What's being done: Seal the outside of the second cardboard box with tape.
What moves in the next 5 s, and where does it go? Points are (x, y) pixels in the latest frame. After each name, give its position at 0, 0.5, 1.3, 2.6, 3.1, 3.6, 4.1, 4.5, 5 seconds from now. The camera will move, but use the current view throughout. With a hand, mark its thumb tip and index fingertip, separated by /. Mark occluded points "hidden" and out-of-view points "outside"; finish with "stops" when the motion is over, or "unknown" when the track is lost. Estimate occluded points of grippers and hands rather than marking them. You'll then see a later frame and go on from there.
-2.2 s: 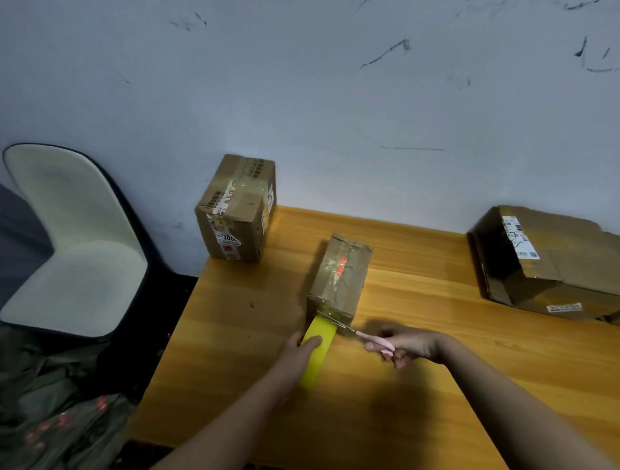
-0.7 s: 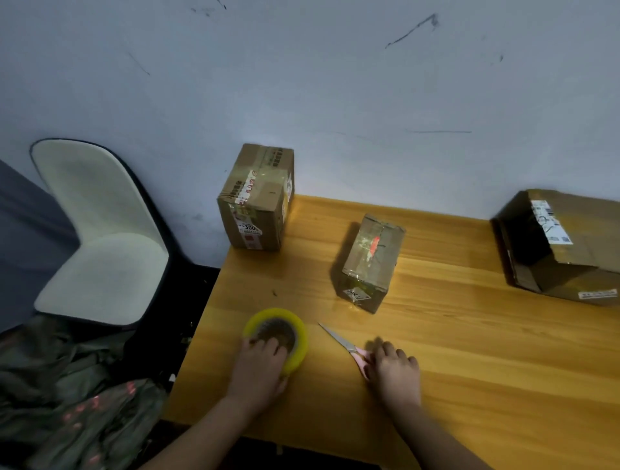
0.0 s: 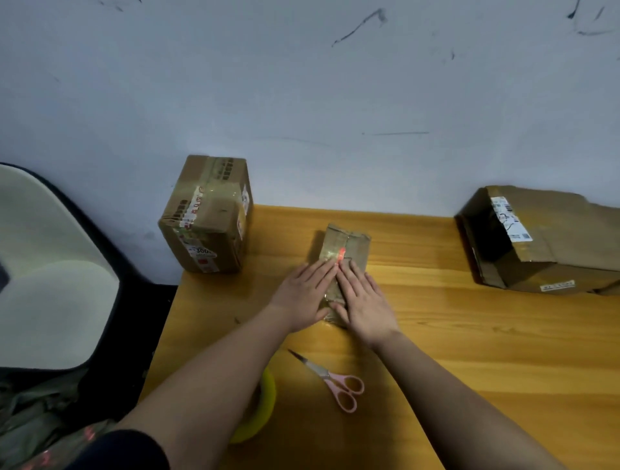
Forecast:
small cardboard box with red mark: (343, 266) (340, 283) (335, 292) (333, 289) (326, 292) (328, 295) stops
yellow tape roll: (252, 407) (252, 407) (252, 407) (252, 407) (252, 407) (252, 407) (239, 400) (291, 381) (329, 379)
left hand: (333, 302)/(336, 260) (334, 341)/(331, 292) (328, 362)/(328, 303) (322, 280)/(290, 254) (306, 273)/(295, 281) (273, 324)/(267, 316) (247, 423)/(251, 395) (288, 403)/(289, 373) (332, 399)/(326, 376)
right hand: (329, 300)/(338, 271) (339, 338)/(336, 292) (331, 303)/(332, 271) (354, 272)/(348, 281) (361, 271)/(343, 284) (371, 281)/(380, 283) (305, 356)/(302, 345) (292, 386)/(301, 321) (356, 326)/(350, 327)

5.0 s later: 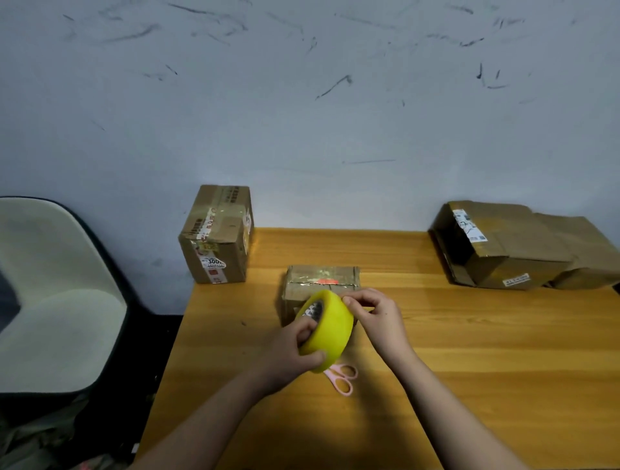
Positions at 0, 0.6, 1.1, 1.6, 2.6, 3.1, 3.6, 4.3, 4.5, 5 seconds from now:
yellow tape roll: (325, 330) (331, 343) (339, 328) (305, 327) (318, 355) (334, 354) (328, 357) (324, 356) (323, 353) (324, 346)
left hand: (329, 353)/(323, 334) (341, 348)/(335, 332) (353, 322)/(332, 319) (319, 295)/(310, 306) (323, 314)/(335, 338) (328, 314)/(343, 331) (325, 316)/(333, 338) (324, 318)/(332, 338) (326, 319)/(336, 334) (328, 315)/(338, 330)
right hand: (345, 300)/(340, 300) (352, 303)/(353, 304) (347, 290)/(350, 294) (326, 256)/(336, 261) (330, 231)/(338, 231) (324, 254)/(330, 251) (320, 261)/(328, 259) (313, 274)/(314, 262) (309, 288)/(309, 266) (325, 305)/(327, 284)

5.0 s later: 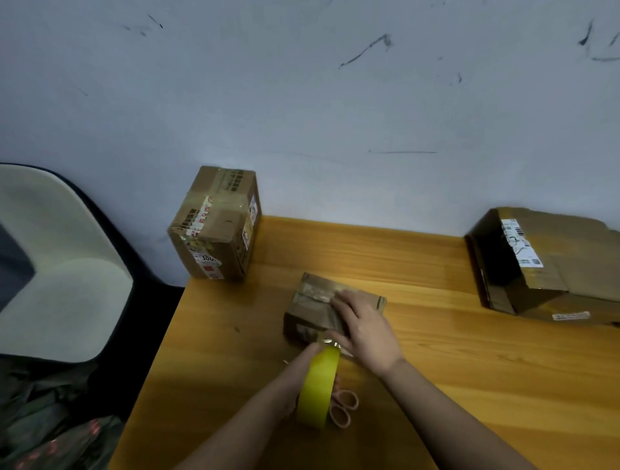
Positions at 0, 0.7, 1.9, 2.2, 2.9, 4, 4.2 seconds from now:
small cardboard box with red mark: (331, 314) (326, 314) (327, 308) (325, 308) (330, 307) (315, 324) (319, 333)
yellow tape roll: (318, 385) (318, 319) (277, 331) (279, 337) (281, 334) (280, 314) (309, 307)
left hand: (328, 345)/(338, 363) (327, 296)/(327, 299) (305, 306)/(278, 312) (305, 311)/(283, 314) (305, 307)/(285, 314) (301, 297)/(281, 280) (336, 295)/(321, 273)
right hand: (326, 332)/(332, 303) (345, 281)/(343, 284) (353, 285)/(348, 286) (354, 285)/(351, 286) (299, 295)/(304, 268) (312, 295)/(331, 280) (323, 297)/(321, 292)

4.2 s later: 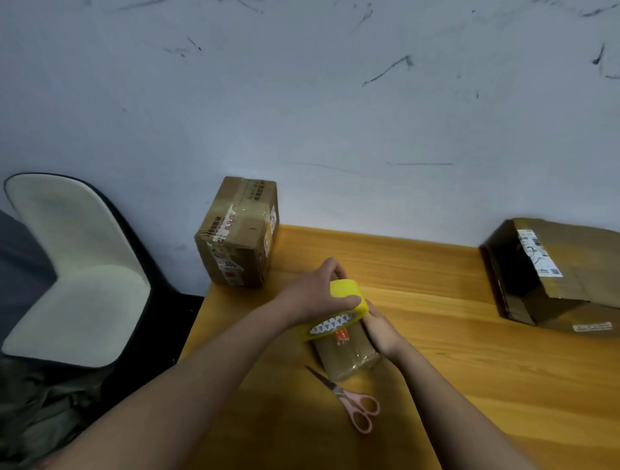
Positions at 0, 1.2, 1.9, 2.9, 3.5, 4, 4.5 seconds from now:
small cardboard box with red mark: (342, 337) (345, 323) (344, 324) (341, 325) (353, 335) (355, 326) (348, 323)
yellow tape roll: (334, 310) (292, 330) (304, 333) (306, 329) (360, 298) (344, 305) (310, 324)
left hand: (361, 298)/(345, 278) (319, 318)/(302, 308) (326, 323)/(306, 319) (314, 347)/(309, 306) (377, 300)/(377, 259) (361, 304)/(364, 271) (319, 325)/(327, 297)
right hand: (345, 302)/(342, 298) (375, 302)/(370, 305) (323, 300)/(339, 272) (331, 310)/(362, 280) (370, 305)/(366, 303) (377, 300)/(369, 302) (377, 299)/(370, 302)

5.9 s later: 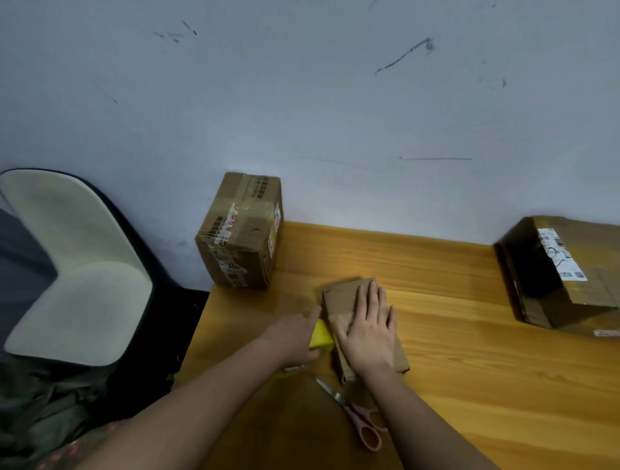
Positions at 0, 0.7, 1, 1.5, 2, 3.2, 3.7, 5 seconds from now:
small cardboard box with red mark: (360, 328) (361, 334) (355, 342) (378, 351) (378, 337) (378, 337) (375, 339) (391, 304)
yellow tape roll: (310, 341) (308, 344) (324, 331) (395, 318) (345, 334) (332, 338) (312, 357) (369, 374)
left hand: (322, 347)/(324, 305) (315, 352)/(314, 307) (341, 334)/(340, 291) (417, 331)/(417, 281) (376, 330)/(383, 293) (353, 340)/(356, 300) (329, 359)/(330, 314) (378, 349)/(363, 342)
right hand: (332, 312)/(361, 284) (325, 320)/(357, 282) (353, 309)/(367, 290) (396, 326)/(383, 321) (399, 306)/(390, 319) (359, 321)/(379, 297) (350, 329)/(380, 294) (383, 332)/(394, 298)

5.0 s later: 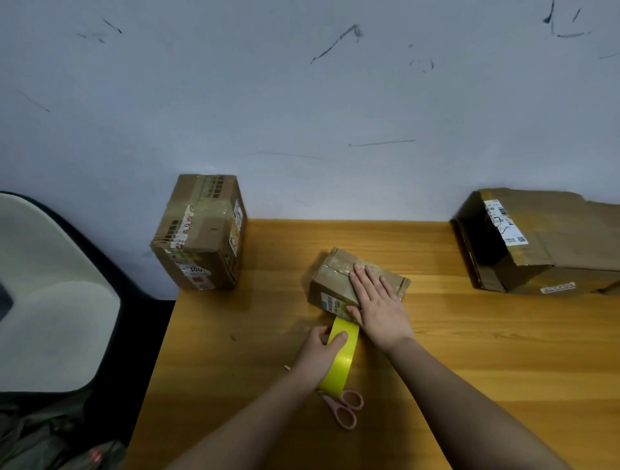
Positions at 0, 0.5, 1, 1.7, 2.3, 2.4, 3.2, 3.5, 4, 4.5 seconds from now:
yellow tape roll: (338, 357) (336, 357) (335, 359) (336, 362) (337, 361) (336, 359) (339, 362) (335, 365) (328, 364) (310, 372)
pink-handled scissors: (335, 402) (335, 402) (337, 413) (427, 379) (397, 345) (396, 344) (391, 344) (388, 346) (379, 347) (375, 350)
left hand: (344, 332)/(331, 328) (344, 331)/(335, 336) (337, 336)/(334, 342) (337, 341)/(329, 339) (334, 340)/(327, 338) (332, 339)/(325, 338) (333, 342)/(330, 340) (331, 345)/(328, 345) (325, 341)/(317, 339) (311, 352)/(307, 350)
right hand: (349, 315)/(357, 281) (366, 396)/(366, 395) (347, 406)/(357, 391) (423, 390)/(424, 381) (391, 354)/(390, 341) (393, 356)/(381, 334) (384, 351)/(400, 356) (387, 362)/(401, 357) (374, 348)/(392, 359) (372, 363)/(390, 366)

